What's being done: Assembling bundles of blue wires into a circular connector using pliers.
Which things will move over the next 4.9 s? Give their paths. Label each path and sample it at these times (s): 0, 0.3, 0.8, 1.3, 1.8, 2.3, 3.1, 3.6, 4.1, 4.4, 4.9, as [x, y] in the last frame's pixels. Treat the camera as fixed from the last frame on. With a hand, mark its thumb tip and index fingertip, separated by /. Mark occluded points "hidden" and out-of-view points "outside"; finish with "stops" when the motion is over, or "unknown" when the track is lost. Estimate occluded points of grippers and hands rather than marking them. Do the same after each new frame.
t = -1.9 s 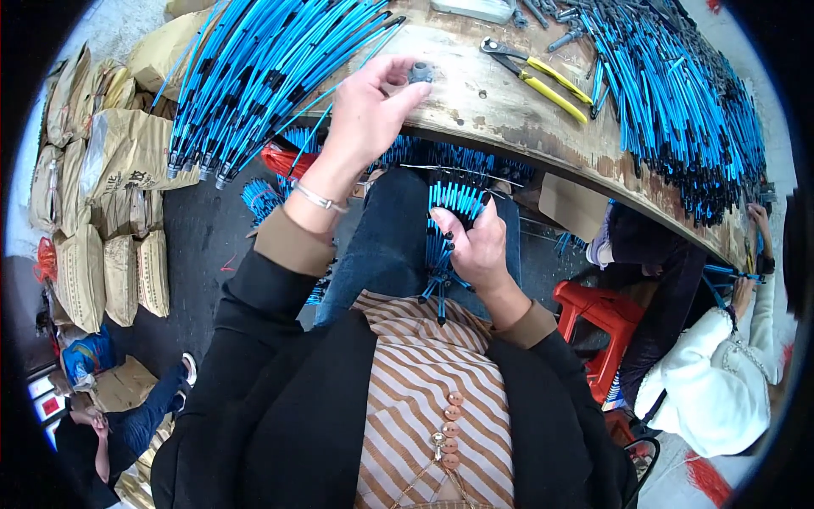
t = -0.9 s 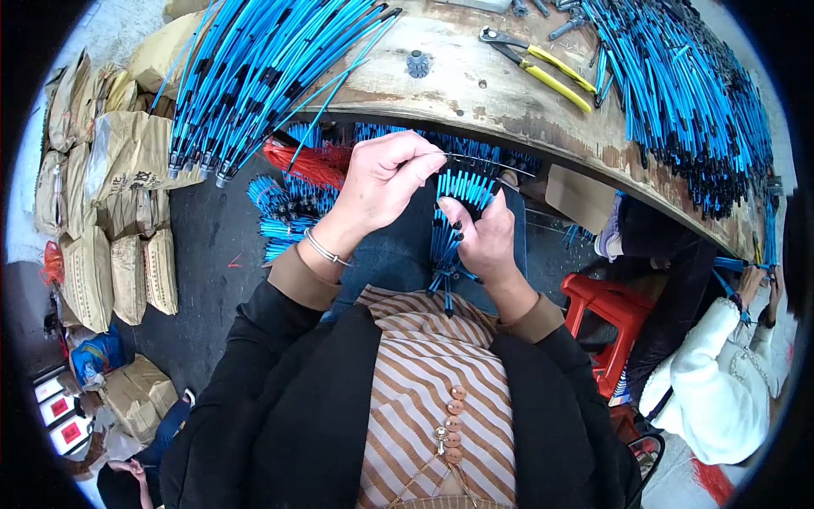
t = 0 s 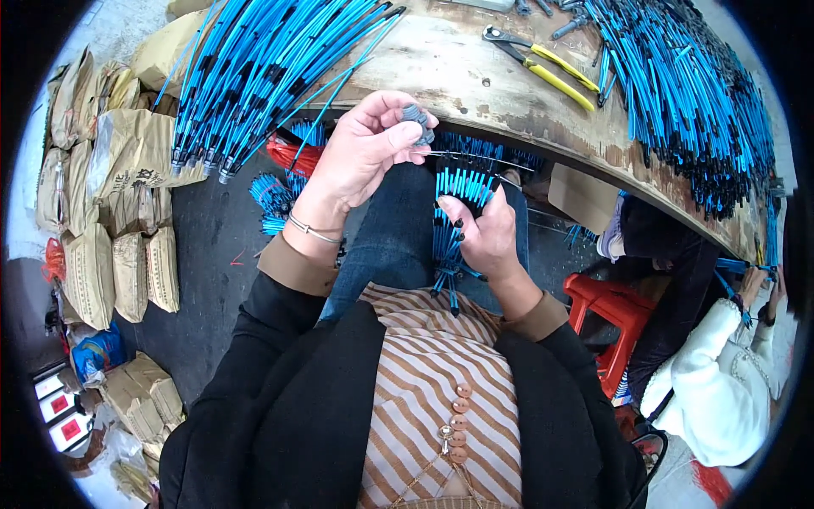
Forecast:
gray circular connector: [417, 123] [430, 134] [431, 131] [430, 135] [426, 140] [409, 140] [402, 143] [408, 150] [414, 174] [415, 152] [407, 120]
bundle of blue wires: [457, 214] [454, 216] [453, 211] [448, 210] [439, 211] [433, 209] [426, 206] [429, 210] [430, 224] [430, 210] [430, 199]
left hand: [414, 130]/[421, 97] [424, 142]/[435, 113] [435, 166]/[433, 116] [430, 168]/[427, 120] [424, 171]/[422, 128] [408, 168]/[403, 123] [397, 168]/[400, 125] [403, 176]/[413, 131] [404, 192]/[420, 146] [408, 164]/[417, 126] [409, 142]/[395, 121]
right hand: [447, 204]/[460, 188] [442, 203]/[458, 187] [442, 197]/[459, 179] [443, 198]/[452, 183] [438, 193]/[452, 180] [428, 190]/[446, 180] [423, 184]/[441, 182] [427, 192]/[444, 197] [427, 203]/[445, 203] [428, 190]/[442, 196] [416, 171]/[433, 172]

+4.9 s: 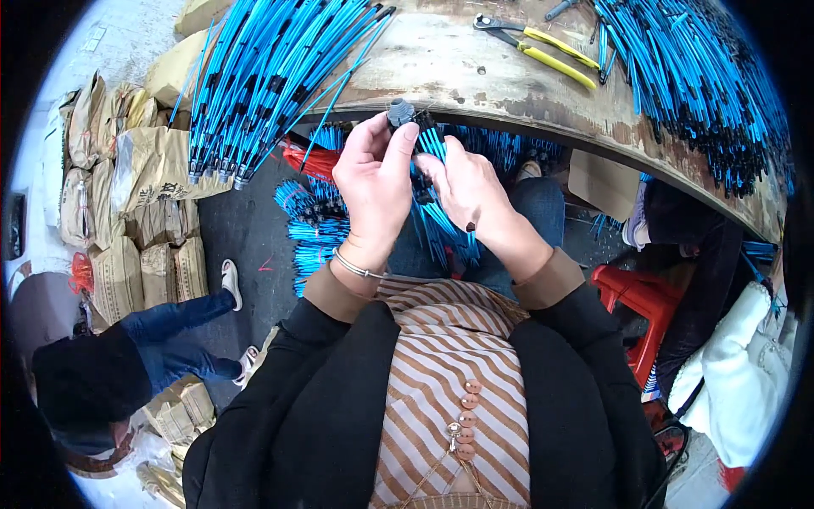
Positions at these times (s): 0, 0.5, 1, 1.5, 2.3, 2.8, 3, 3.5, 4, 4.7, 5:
gray circular connector: [402, 115] [391, 140] [380, 148] [382, 152] [357, 159] [356, 178] [354, 180] [361, 170] [378, 158] [398, 158] [395, 155]
bundle of blue wires: [435, 191] [423, 203] [421, 213] [416, 217] [395, 218] [398, 235] [396, 235] [399, 228] [414, 220] [427, 233] [421, 239]
left hand: [408, 137]/[393, 117] [391, 161]/[379, 127] [395, 163]/[398, 138] [399, 171]/[398, 141] [395, 176]/[383, 142] [393, 209]/[388, 164] [396, 206]/[389, 163] [405, 181]/[399, 163] [413, 165]/[412, 162] [423, 168]/[419, 168] [426, 164]/[423, 164]
right hand: [420, 165]/[439, 164] [421, 172]/[440, 176] [410, 181]/[428, 185] [416, 187]/[428, 189] [395, 200]/[402, 185] [409, 210]/[408, 202] [408, 210]/[405, 205] [410, 212]/[408, 204] [435, 199]/[429, 185] [441, 201]/[442, 193] [447, 200]/[446, 193]

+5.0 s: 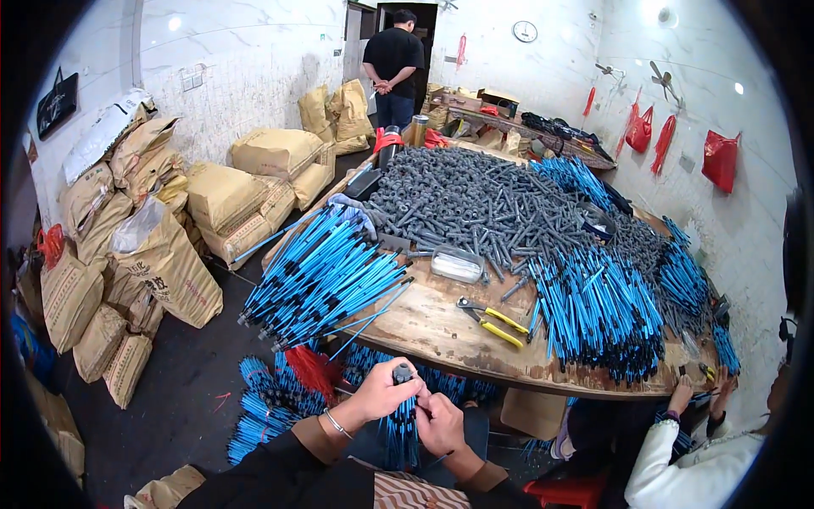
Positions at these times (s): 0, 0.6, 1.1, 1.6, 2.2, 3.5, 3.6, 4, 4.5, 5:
gray circular connector: [402, 374] [401, 360] [394, 361] [409, 375] [419, 379] [423, 394] [416, 397] [424, 398] [419, 398] [427, 400]
bundle of blue wires: [401, 426] [417, 417] [414, 421] [411, 419] [414, 422] [419, 432] [412, 435] [417, 432] [414, 431] [411, 435]
yellow-handled pliers: [491, 319] [491, 319] [472, 314] [519, 384] [470, 389] [471, 414] [477, 425] [474, 419] [470, 429] [474, 423]
left hand: [418, 383]/[416, 383] [420, 376]/[417, 372] [411, 372]/[407, 369] [425, 390]/[425, 378] [440, 406]/[433, 387] [438, 414]/[440, 400] [435, 421]/[441, 399] [443, 430]/[451, 401] [438, 432]/[446, 406] [445, 425]/[449, 404]
right hand: [419, 409]/[420, 404] [486, 346]/[489, 339] [474, 326]/[487, 308] [491, 391]/[495, 358] [482, 397]/[469, 378] [491, 444]/[477, 418] [496, 447]/[484, 424] [499, 473]/[474, 461] [492, 468]/[469, 443] [501, 443]/[479, 404]

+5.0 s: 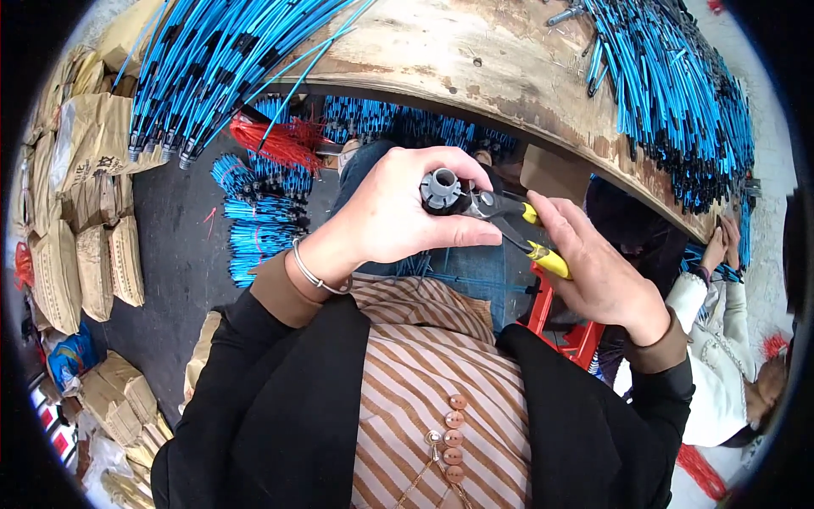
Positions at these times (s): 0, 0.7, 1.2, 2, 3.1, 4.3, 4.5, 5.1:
gray circular connector: [440, 188] [427, 184] [444, 181] [441, 188] [434, 164] [419, 164] [413, 160] [448, 218]
bundle of blue wires: [417, 261] [421, 256] [427, 255] [431, 261] [435, 243] [427, 244] [424, 244] [432, 284]
yellow-handled pliers: [519, 227] [515, 223] [527, 227] [526, 234] [518, 186] [516, 190] [501, 200] [508, 293]
left hand: [476, 239]/[483, 197] [462, 220]/[463, 194] [478, 226]/[483, 196] [474, 227]/[478, 201] [473, 221]/[488, 149] [456, 217]/[453, 176] [458, 218]/[460, 170] [461, 290]/[485, 241]
right hand: [554, 264]/[531, 195] [543, 268]/[529, 248] [551, 266]/[527, 227] [546, 278]/[528, 255] [527, 228]/[521, 215] [552, 188]/[526, 166] [524, 217]/[506, 185] [537, 299]/[522, 247]

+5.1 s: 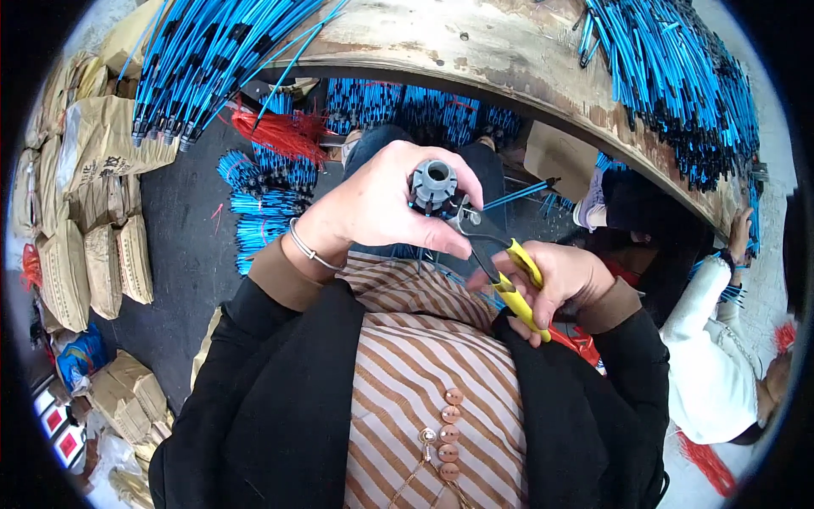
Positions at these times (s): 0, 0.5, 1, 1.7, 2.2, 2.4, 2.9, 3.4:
gray circular connector: [434, 183] [436, 171] [424, 177] [436, 155] [419, 155] [411, 165] [381, 134] [304, 163]
bundle of blue wires: [420, 252] [421, 247] [417, 248] [422, 239] [422, 235] [416, 243] [401, 217] [379, 239]
yellow-handled pliers: [504, 265] [508, 262] [503, 262] [531, 214] [502, 216] [516, 219] [523, 142] [545, 68]
left hand: [451, 258]/[473, 206] [449, 260]/[474, 205] [444, 251]/[466, 203] [459, 221]/[470, 181] [458, 210]/[460, 176] [440, 218]/[444, 185] [423, 192]/[436, 149] [364, 184]/[379, 135]
right hand: [536, 271]/[516, 216] [548, 345]/[485, 308] [546, 296]/[509, 236] [573, 257]/[538, 192] [523, 242]/[520, 229] [540, 262]/[540, 253] [532, 194]/[534, 168] [507, 164]/[505, 144]

